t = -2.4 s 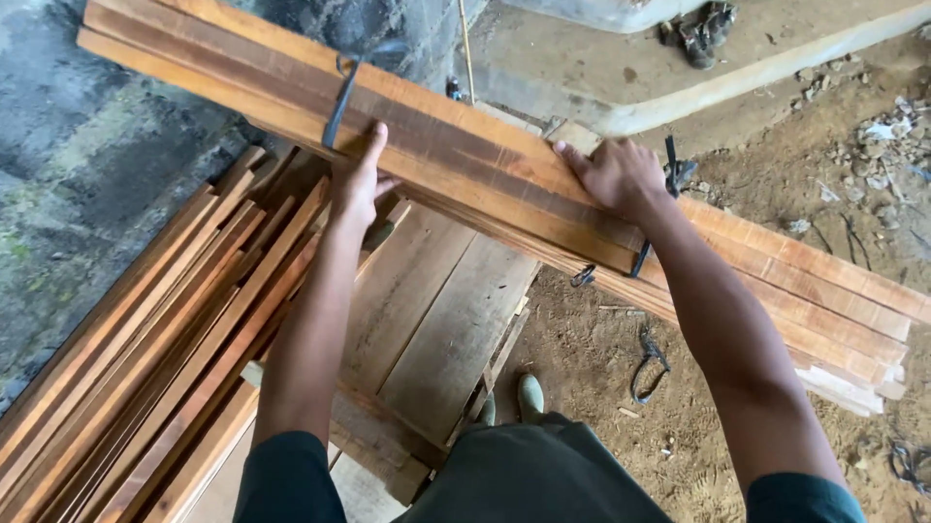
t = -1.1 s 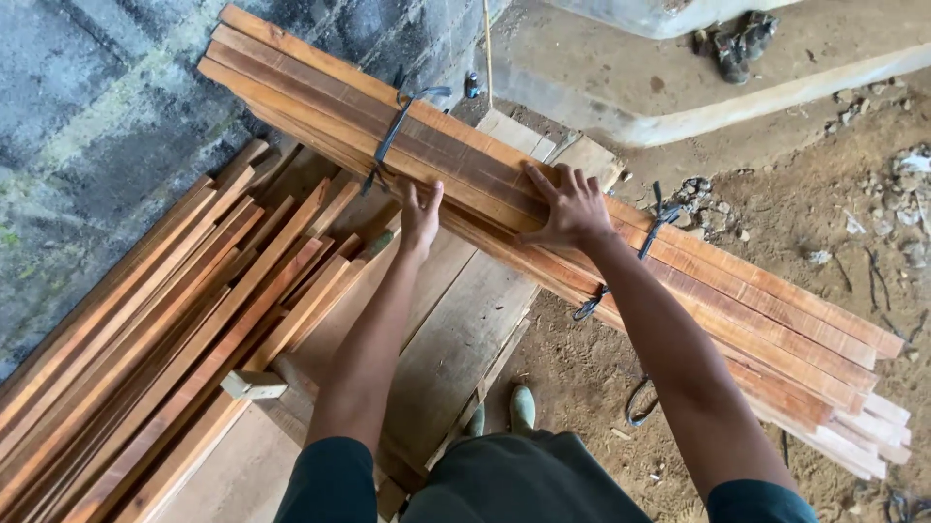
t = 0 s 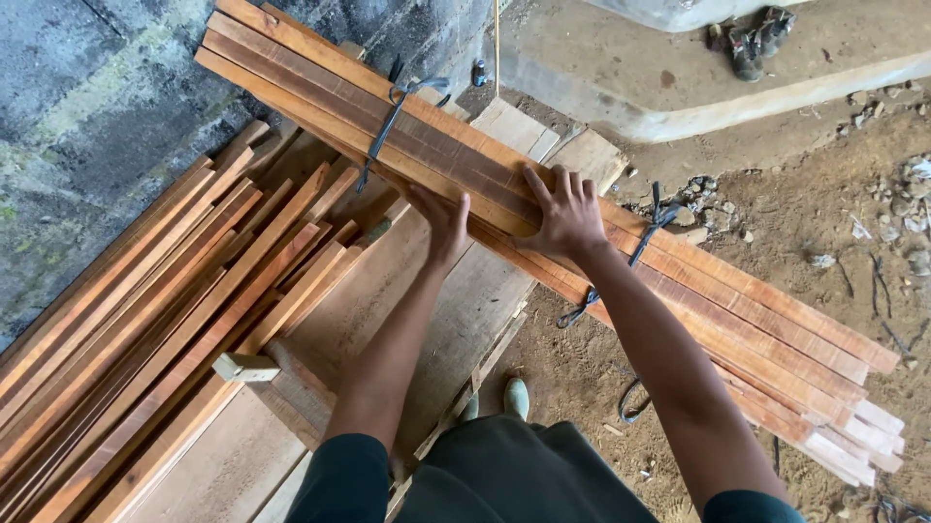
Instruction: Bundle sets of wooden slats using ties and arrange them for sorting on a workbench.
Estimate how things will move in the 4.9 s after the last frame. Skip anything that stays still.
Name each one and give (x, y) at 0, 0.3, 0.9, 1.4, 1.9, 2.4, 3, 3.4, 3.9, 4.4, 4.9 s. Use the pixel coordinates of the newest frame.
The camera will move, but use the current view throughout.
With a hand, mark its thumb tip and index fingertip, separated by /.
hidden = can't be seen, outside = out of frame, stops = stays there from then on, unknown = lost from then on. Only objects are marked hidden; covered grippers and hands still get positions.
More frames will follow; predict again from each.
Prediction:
tied bundle of wooden slats: (509, 186) (517, 182) (518, 169) (526, 186) (545, 181) (532, 181) (520, 172) (503, 180) (510, 172) (533, 177) (533, 177)
left hand: (464, 189)/(406, 183) (473, 183)/(456, 195) (485, 181)/(420, 172) (467, 190)/(410, 161) (476, 197)/(427, 169) (466, 177)/(435, 167) (451, 155)/(431, 147) (445, 168)/(392, 149) (453, 168)/(400, 135) (471, 184)/(452, 142) (454, 186)/(438, 143)
right hand: (508, 247)/(526, 163) (515, 243)/(529, 165) (515, 233)/(531, 153) (538, 247)/(550, 171) (555, 239)/(571, 159) (545, 243)/(558, 173) (528, 233)/(547, 168) (509, 239)/(514, 167) (512, 229)/(520, 161) (505, 197)/(518, 153) (514, 170)/(525, 124)

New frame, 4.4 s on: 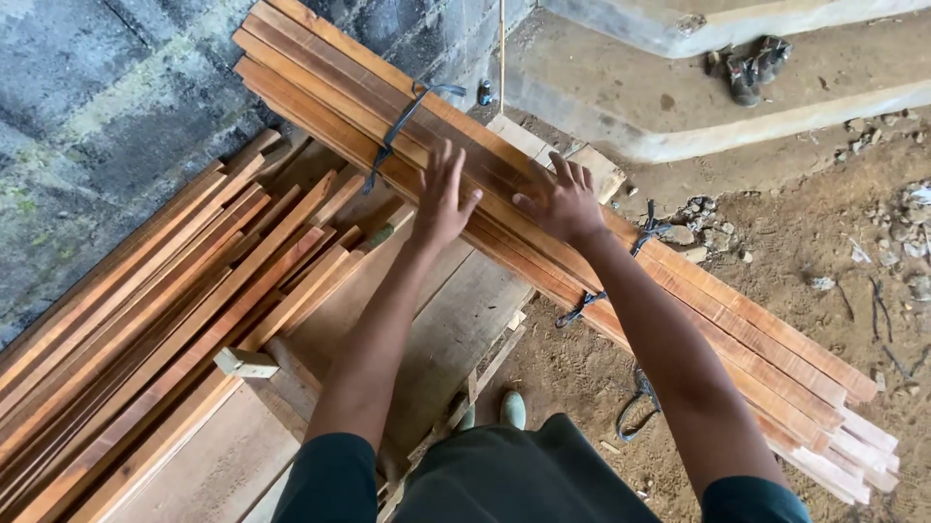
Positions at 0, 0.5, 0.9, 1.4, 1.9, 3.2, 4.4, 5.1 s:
left hand: (480, 189)/(463, 147) (464, 190)/(450, 147) (417, 239)/(395, 205) (341, 326)/(314, 294) (251, 448)/(225, 423) (190, 513)/(157, 493) outside/(68, 518) (64, 479)/(37, 466)
right hand: (514, 202)/(528, 160) (524, 176)/(536, 132) (478, 192)/(488, 148) (403, 273)/(406, 234) (311, 403)/(297, 365) (231, 447)/(219, 407) (157, 461)/(156, 421) (156, 371)/(142, 341)

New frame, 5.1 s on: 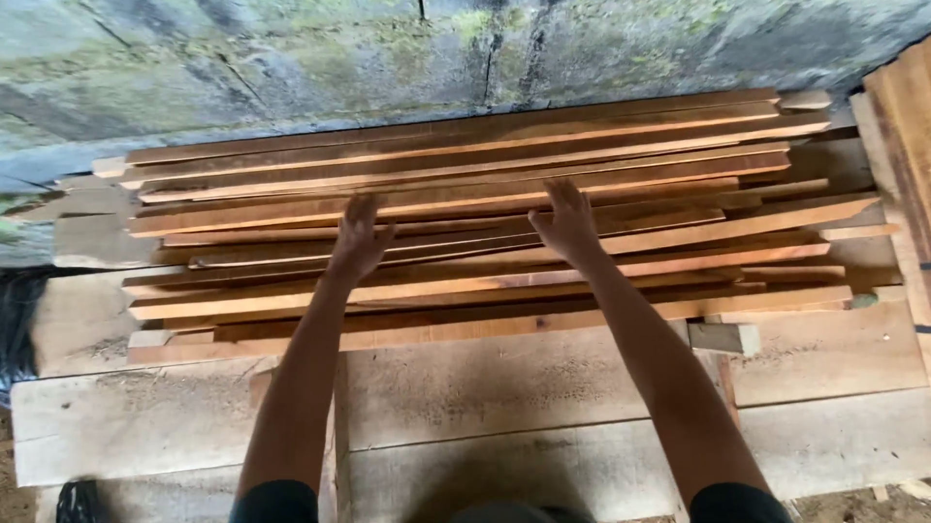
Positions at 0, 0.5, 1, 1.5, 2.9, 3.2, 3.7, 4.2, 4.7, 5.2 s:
reddish-brown wooden slat: (458, 126) (458, 126) (470, 146) (484, 154) (494, 193) (503, 248) (503, 248) (503, 248) (516, 246) (512, 251)
tan wooden slat: (465, 155) (465, 155) (465, 155) (465, 155) hidden (487, 197) (494, 208) (494, 199) (483, 184) (483, 184)
left hand: (393, 226)/(388, 198) (379, 160)/(357, 133) (347, 131)/(330, 168) (381, 172)/(357, 151) (392, 209)/(376, 192) (389, 237)/(377, 237) (378, 200)/(369, 176) (390, 208)/(379, 206) (406, 267)/(381, 239) (406, 268)/(383, 236)
right hand: (531, 215)/(543, 181) (546, 156)/(564, 125) (569, 112)/(585, 149) (552, 152)/(573, 134) (553, 189)/(575, 178) (552, 222)/(573, 220) (563, 183)/(576, 156) (555, 202)/(578, 184) (553, 256)/(578, 220) (546, 256)/(579, 224)

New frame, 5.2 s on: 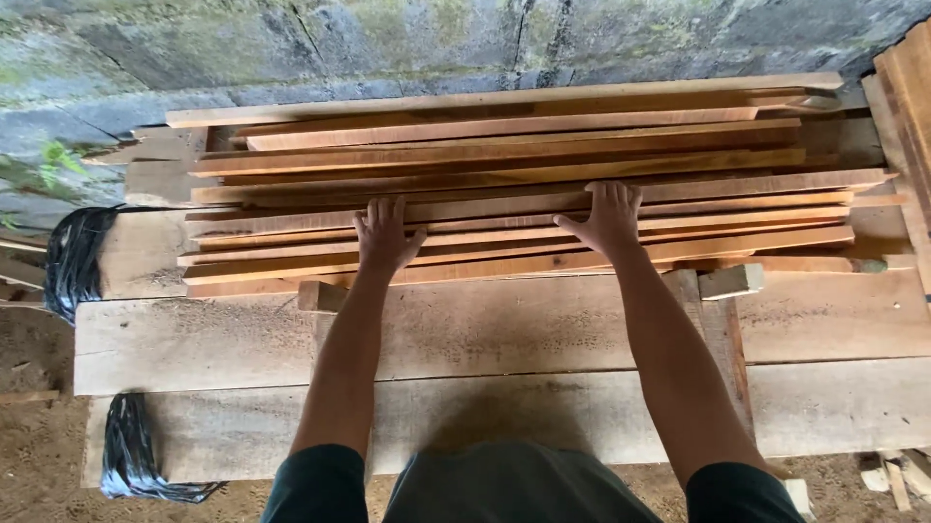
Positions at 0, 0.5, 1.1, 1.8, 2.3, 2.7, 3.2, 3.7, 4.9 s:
reddish-brown wooden slat: (524, 205) (521, 215) (522, 245) (506, 238) (506, 248) (516, 313) (524, 359) (526, 354) (523, 345)
left hand: (421, 234)/(400, 202) (426, 230)/(401, 212) (422, 255)/(402, 227) (416, 245)/(399, 223) (399, 237)/(374, 215) (404, 295)/(368, 274) (421, 338)/(404, 321) (419, 328)/(399, 317) (456, 323)/(437, 319)
right hand: (556, 221)/(589, 191) (565, 231)/(598, 197) (575, 245)/(592, 210) (581, 242)/(599, 211) (600, 242)/(621, 221) (601, 293)/(639, 261) (585, 344)/(607, 307) (591, 337)/(603, 315) (580, 328)/(609, 320)

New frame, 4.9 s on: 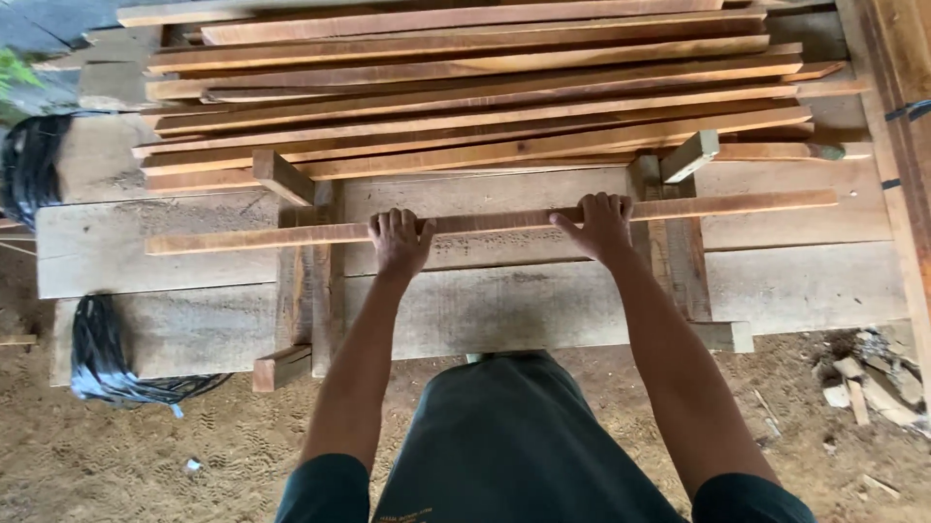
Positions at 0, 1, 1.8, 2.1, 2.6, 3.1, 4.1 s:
left hand: (433, 226)/(414, 223) (435, 203)/(412, 205) (424, 197)/(408, 208) (453, 206)/(449, 194) (521, 204)/(510, 183) (379, 208)/(369, 204) (381, 194)/(367, 188)
right hand: (553, 220)/(582, 214) (523, 196)/(548, 202) (519, 204)/(538, 212) (562, 188)/(584, 196) (555, 188)/(571, 199) (555, 205)/(575, 204) (556, 190)/(574, 195)

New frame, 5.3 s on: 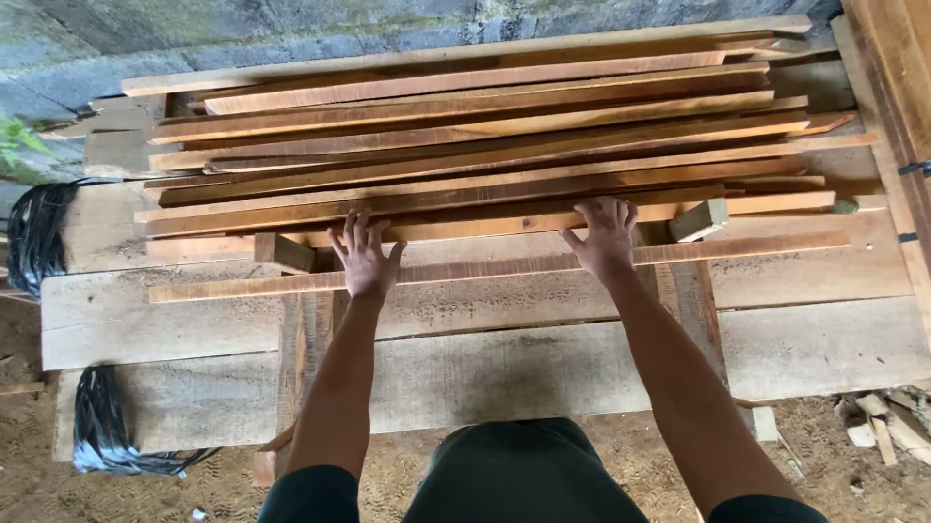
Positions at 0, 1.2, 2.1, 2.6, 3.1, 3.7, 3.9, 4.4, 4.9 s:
orange wooden slat with a dark knot: (492, 225) (506, 211) (509, 236) (499, 261) (497, 273) (509, 264) (507, 269) stops
left hand: (401, 245)/(387, 223) (378, 225)/(364, 206) (390, 255)/(368, 233) (396, 279)/(375, 260) (409, 291)/(386, 266) (486, 274)/(482, 256) (462, 282)/(462, 260) (402, 292)/(391, 270) (396, 290)/(390, 269)
right hand: (563, 228)/(575, 206) (607, 209)/(616, 191) (619, 230)/(631, 217) (581, 264)/(600, 236) (568, 276)/(589, 245) (495, 279)/(499, 253) (519, 284)/(515, 253) (604, 278)/(616, 251) (611, 272)/(616, 249)

